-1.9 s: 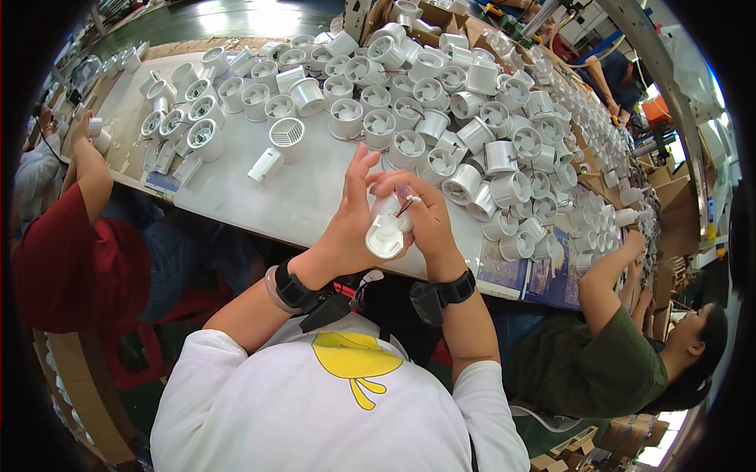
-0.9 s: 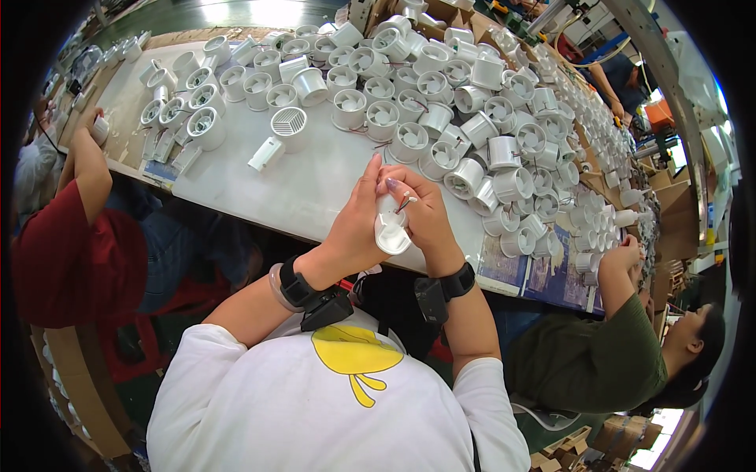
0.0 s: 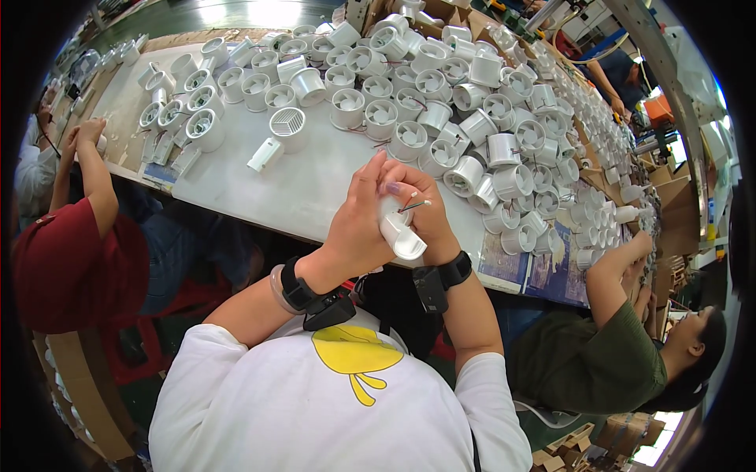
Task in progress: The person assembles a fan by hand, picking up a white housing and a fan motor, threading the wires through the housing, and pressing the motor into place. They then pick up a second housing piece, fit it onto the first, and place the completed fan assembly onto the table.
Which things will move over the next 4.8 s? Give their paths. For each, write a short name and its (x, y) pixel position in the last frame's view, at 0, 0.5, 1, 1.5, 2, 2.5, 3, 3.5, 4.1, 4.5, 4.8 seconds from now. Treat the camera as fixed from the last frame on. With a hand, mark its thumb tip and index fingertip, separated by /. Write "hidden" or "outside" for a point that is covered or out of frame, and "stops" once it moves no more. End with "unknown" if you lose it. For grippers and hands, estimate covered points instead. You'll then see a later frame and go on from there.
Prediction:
white fan housing with motor fitted: (396, 219) (391, 216) (389, 206) (386, 207) (396, 204) (398, 201) (403, 206) (402, 196) (402, 183) (393, 182) (421, 178)
left hand: (410, 228)/(378, 149) (406, 233)/(382, 155) (403, 221)/(374, 147) (404, 218)/(392, 167) (411, 220)/(407, 179) unknown
right hand: (390, 186)/(384, 194) (388, 186)/(382, 194) (396, 178)/(385, 180) (397, 176)/(394, 171) (414, 164)/(407, 159) (411, 181)/(419, 174) (420, 182)/(425, 179) (435, 187)/(424, 170) (412, 191)/(417, 155) (411, 188)/(417, 148) (447, 168)/(425, 140)

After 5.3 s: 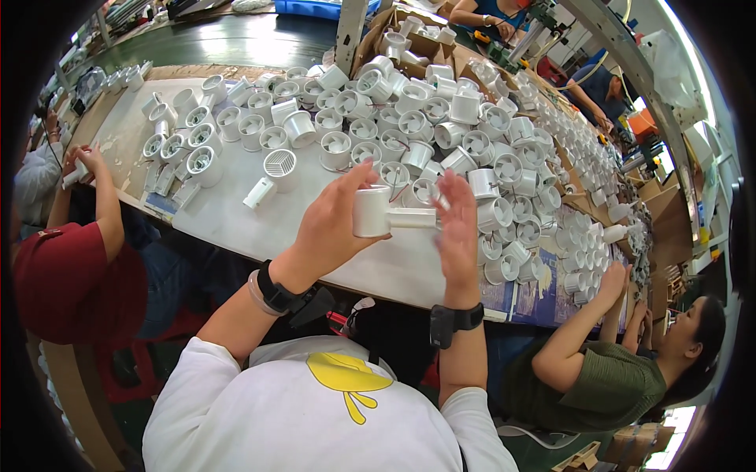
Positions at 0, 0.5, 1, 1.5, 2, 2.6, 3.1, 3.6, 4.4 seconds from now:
white fan housing with motor fitted: (380, 212) (392, 226) (389, 230) (385, 233) (423, 213) (395, 223) (377, 221) (374, 219) (228, 152)
left hand: (386, 234)/(373, 167) (383, 249)/(393, 181) (378, 245)/(385, 193) (372, 219)/(379, 198) (381, 213)/(388, 182) (394, 219)/(396, 186) (391, 221)/(381, 191) (390, 241)/(377, 183) (248, 195)/(243, 173)
right hand: (432, 231)/(443, 177) (390, 259)/(406, 206) (384, 265)/(403, 198) (386, 249)/(395, 196) (450, 216)/(452, 189) (431, 212)/(414, 203) (408, 212)/(397, 195) (423, 199)/(412, 182) (395, 192)/(386, 176)

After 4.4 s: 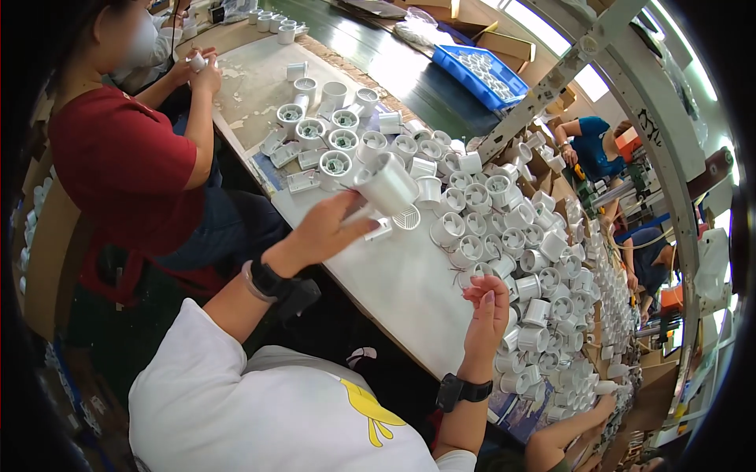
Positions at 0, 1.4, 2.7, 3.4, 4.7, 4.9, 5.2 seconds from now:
white fan housing with motor fitted: (384, 185) (361, 178) stops
white fan housing with grille and handle: (403, 219) (403, 219) (456, 265) (462, 258) (459, 277) stops
white fan motor with wires: (448, 229) (448, 229) (477, 273) (487, 306) (461, 324) (467, 324) (462, 328)
left hand: (377, 230)/(374, 205) (357, 204)/(355, 163) (429, 268)/(446, 263) (459, 289)/(460, 266) (445, 299)/(456, 277) stops
right hand: (486, 293)/(483, 276) (463, 296)/(461, 287) (461, 282)/(482, 264) (484, 310)/(495, 296) (462, 318)/(466, 312) (472, 315)/(478, 312) (466, 314)/(473, 311)

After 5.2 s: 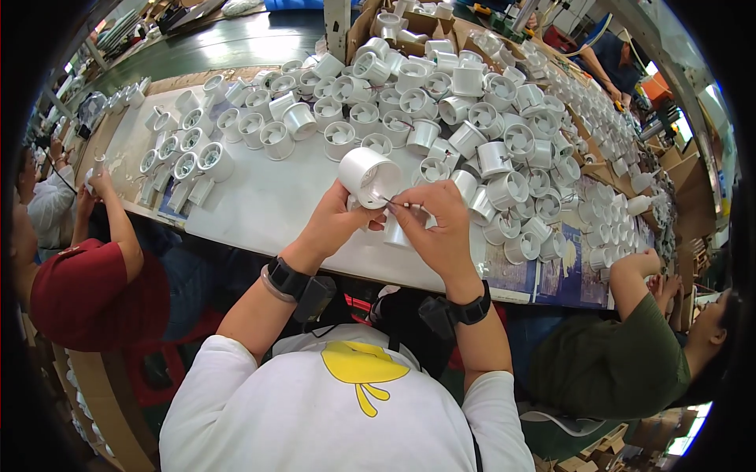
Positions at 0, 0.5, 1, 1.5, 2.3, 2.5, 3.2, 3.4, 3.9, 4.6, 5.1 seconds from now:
white fan housing with grille and handle: (369, 178) (364, 191) (372, 195) (372, 191) (378, 190) (376, 189) (378, 190) (379, 193) (378, 189) (378, 194) (371, 190)
white fan motor with wires: (400, 227) (391, 235) (382, 237) (379, 237) (386, 236) (385, 234) (394, 234) (396, 238) (393, 235) (389, 244) (377, 239)
left hand: (378, 205)/(375, 178) (368, 213)/(366, 186) (367, 216)/(370, 179) (360, 208)/(369, 184) (365, 210)/(375, 193) (363, 208)/(371, 190) (362, 211)/(368, 186) (366, 214)/(371, 186) (362, 212)/(368, 184) (359, 217)/(368, 186) (359, 215)/(367, 194)
right hand: (396, 209)/(400, 202) (391, 212)/(393, 204) (379, 218)/(376, 210) (382, 221)/(377, 212) (382, 220)/(380, 206) (385, 216)/(384, 203) (388, 212)/(389, 207) (392, 206)/(393, 201) (387, 214)/(388, 207) (385, 217)/(379, 208) (378, 222)/(375, 214)

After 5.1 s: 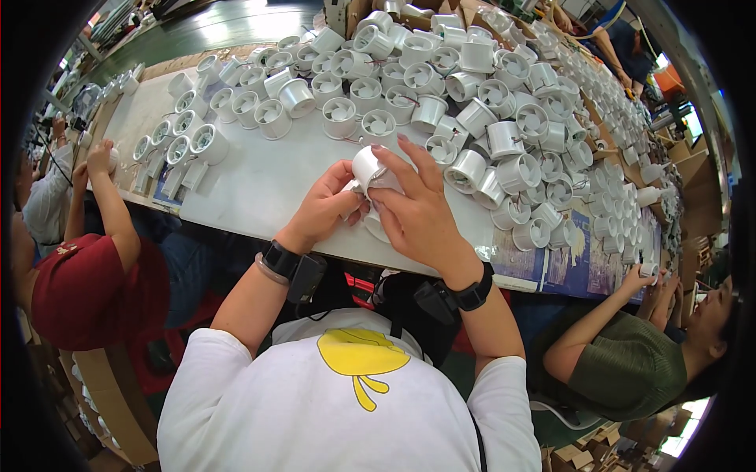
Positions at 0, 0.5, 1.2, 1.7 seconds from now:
white fan housing with grille and handle: (373, 170) (372, 159) (379, 151) (397, 191)
white fan motor with wires: (379, 223) (387, 209) (421, 172) (412, 183)
left hand: (360, 197)/(369, 175) (353, 179)/(362, 158) (368, 170)/(374, 155) (377, 194)/(392, 191)
right hand: (380, 205)/(378, 197) (402, 194)/(401, 168) (418, 186)/(407, 130) (421, 205)/(390, 152)

